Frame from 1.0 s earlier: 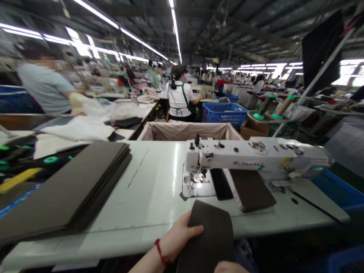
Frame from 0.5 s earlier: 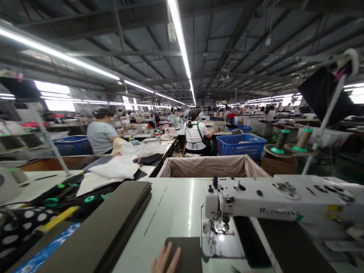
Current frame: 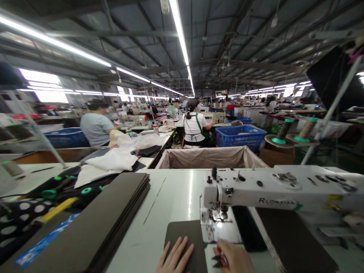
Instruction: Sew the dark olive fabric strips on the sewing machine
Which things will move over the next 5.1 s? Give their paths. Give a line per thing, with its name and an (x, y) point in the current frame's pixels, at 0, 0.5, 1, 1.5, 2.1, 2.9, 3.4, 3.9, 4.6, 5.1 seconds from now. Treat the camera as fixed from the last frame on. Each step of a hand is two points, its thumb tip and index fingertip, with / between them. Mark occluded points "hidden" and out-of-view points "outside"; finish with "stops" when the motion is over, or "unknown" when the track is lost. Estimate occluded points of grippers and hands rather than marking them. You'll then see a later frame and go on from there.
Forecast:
dark olive fabric strip: (187, 254) (191, 266) outside (200, 271) (202, 269) (198, 243) (199, 219) (198, 204) (196, 189) (196, 189)
thread snips: (221, 261) (216, 251) (220, 246) stops
right hand: (222, 255)/(219, 257) (217, 243)/(208, 231) (221, 239)/(213, 225) (221, 238)/(213, 225) (221, 238)/(214, 226) (221, 239)/(214, 226) (221, 238)/(214, 227) (222, 239)/(214, 226) (228, 245)/(215, 227) (227, 244)/(215, 227)

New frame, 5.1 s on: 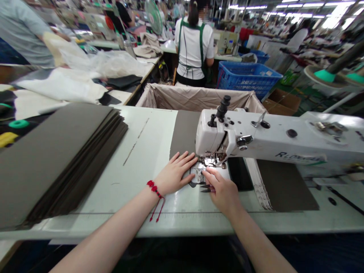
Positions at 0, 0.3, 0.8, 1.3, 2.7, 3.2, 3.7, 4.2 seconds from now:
dark olive fabric strip: (185, 135) (185, 135) (186, 134) (150, 187) (168, 221) (167, 214) (76, 200) (29, 158)
thread snips: (208, 189) (208, 188) (208, 188) (214, 203) (223, 240) (232, 238) (285, 234) (284, 221)
left hand: (194, 175)/(199, 159) (194, 175)/(199, 160) (194, 175)/(195, 155) (147, 197)/(152, 178) (217, 230)/(217, 234) (176, 201)/(175, 183) (45, 195)/(44, 182) (57, 139)/(39, 132)
right hand: (214, 186)/(203, 172) (214, 185)/(203, 172) (212, 185)/(204, 173) (218, 200)/(210, 185) (225, 247)/(224, 252) (231, 244)/(229, 237) (277, 229)/(274, 208) (285, 218)/(279, 198)

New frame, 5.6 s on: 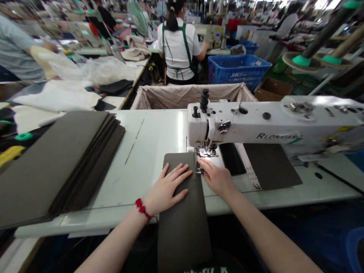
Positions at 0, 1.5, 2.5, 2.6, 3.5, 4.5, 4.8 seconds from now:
dark olive fabric strip: (183, 205) (183, 184) (182, 154) (182, 151) (179, 131) stops
left hand: (186, 190)/(193, 172) (186, 183)/(192, 169) (186, 183)/(192, 169) (186, 183)/(192, 168) (190, 168)/(191, 151) stops

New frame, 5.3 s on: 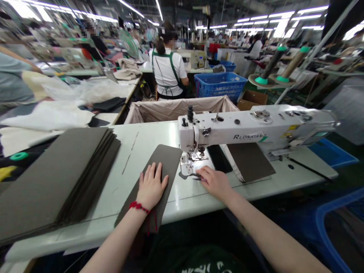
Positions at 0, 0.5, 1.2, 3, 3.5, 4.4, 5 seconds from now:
dark olive fabric strip: (152, 184) (161, 203) (161, 201) hidden (60, 173) stops
dark olive fabric strip: (251, 161) (251, 161) (251, 161) (249, 163) (174, 217) (172, 210) (175, 200)
thread snips: (200, 178) (223, 226) (217, 211) (262, 199) (207, 228) (248, 187) (186, 171)
left hand: (166, 176)/(160, 165) (174, 201)/(181, 191) (176, 202)/(182, 192) unknown
right hand: (203, 180)/(198, 173) (218, 228)/(222, 233) (215, 213)/(217, 219) (264, 197)/(252, 184) (208, 233)/(208, 229) (252, 188)/(245, 184) (190, 171)/(182, 160)

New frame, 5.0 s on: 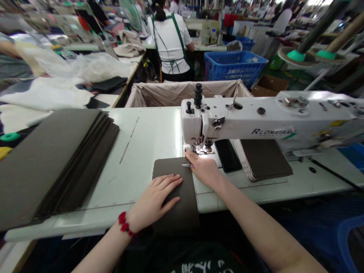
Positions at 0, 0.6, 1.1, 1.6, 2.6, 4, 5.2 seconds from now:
dark olive fabric strip: (175, 197) (183, 193) (183, 192) (182, 190) hidden (174, 129) (174, 128)
thread snips: (189, 166) (198, 172) stops
left hand: (179, 199)/(185, 181) (186, 185)/(191, 166) unknown
right hand: (194, 166)/(185, 153) (203, 172)/(196, 160) stops

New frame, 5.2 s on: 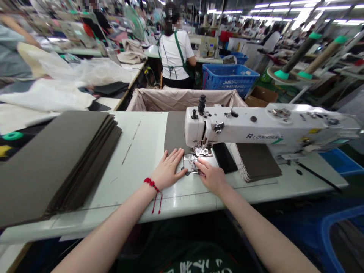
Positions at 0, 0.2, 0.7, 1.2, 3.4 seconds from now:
dark olive fabric strip: (176, 132) (166, 151) (156, 195) (163, 198) hidden
thread snips: (200, 173) (198, 179) (233, 226) (217, 222) (257, 184)
left hand: (186, 167)/(184, 150) (174, 160)/(168, 151) (130, 211)/(142, 201) (189, 204)/(195, 187) unknown
right hand: (201, 173)/(195, 163) (202, 181)/(196, 169) (229, 224)/(223, 217) (216, 225)/(217, 227) (262, 183)/(254, 170)

